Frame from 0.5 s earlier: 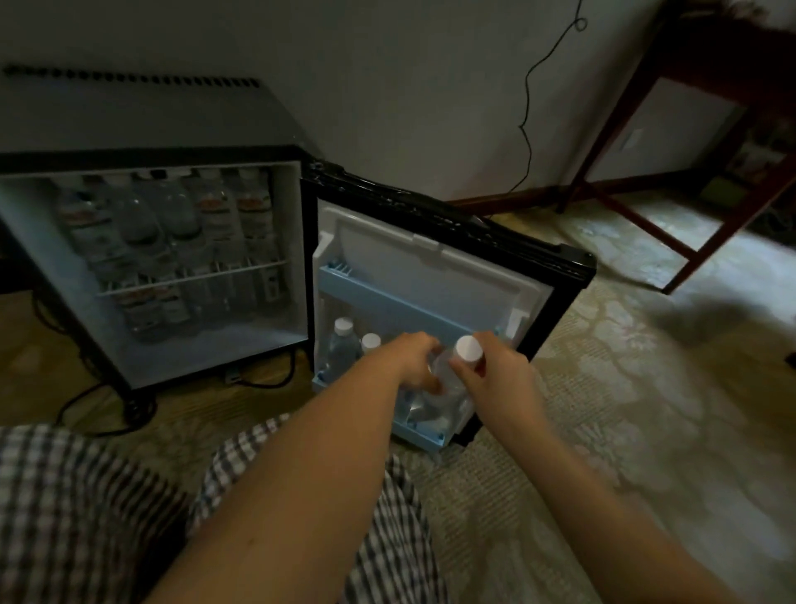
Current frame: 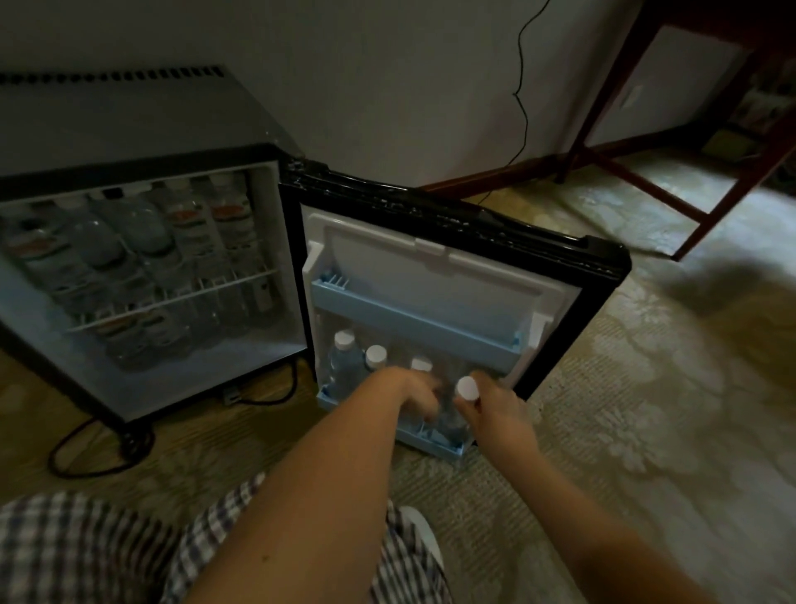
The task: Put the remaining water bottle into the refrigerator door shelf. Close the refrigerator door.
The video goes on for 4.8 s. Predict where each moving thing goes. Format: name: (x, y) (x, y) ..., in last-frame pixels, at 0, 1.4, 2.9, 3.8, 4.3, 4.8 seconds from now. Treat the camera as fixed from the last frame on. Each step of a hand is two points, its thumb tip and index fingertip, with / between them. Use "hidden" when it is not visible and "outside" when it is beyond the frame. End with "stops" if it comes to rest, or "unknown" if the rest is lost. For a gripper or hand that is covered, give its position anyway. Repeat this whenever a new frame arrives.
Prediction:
clear water bottle with white cap: (455, 416) (451, 449) hidden hidden hidden hidden
black mini refrigerator door: (438, 318) (438, 318) (430, 326) (188, 288) (169, 257) (66, 174)
left hand: (429, 415)/(444, 387) (260, 264)/(266, 255) (369, 183)/(360, 178) outside outside outside
right hand: (458, 392)/(469, 386) (326, 223)/(325, 225) (379, 205)/(367, 223) (179, 210)/(209, 244) (161, 192)/(178, 224) (73, 49)/(103, 93)

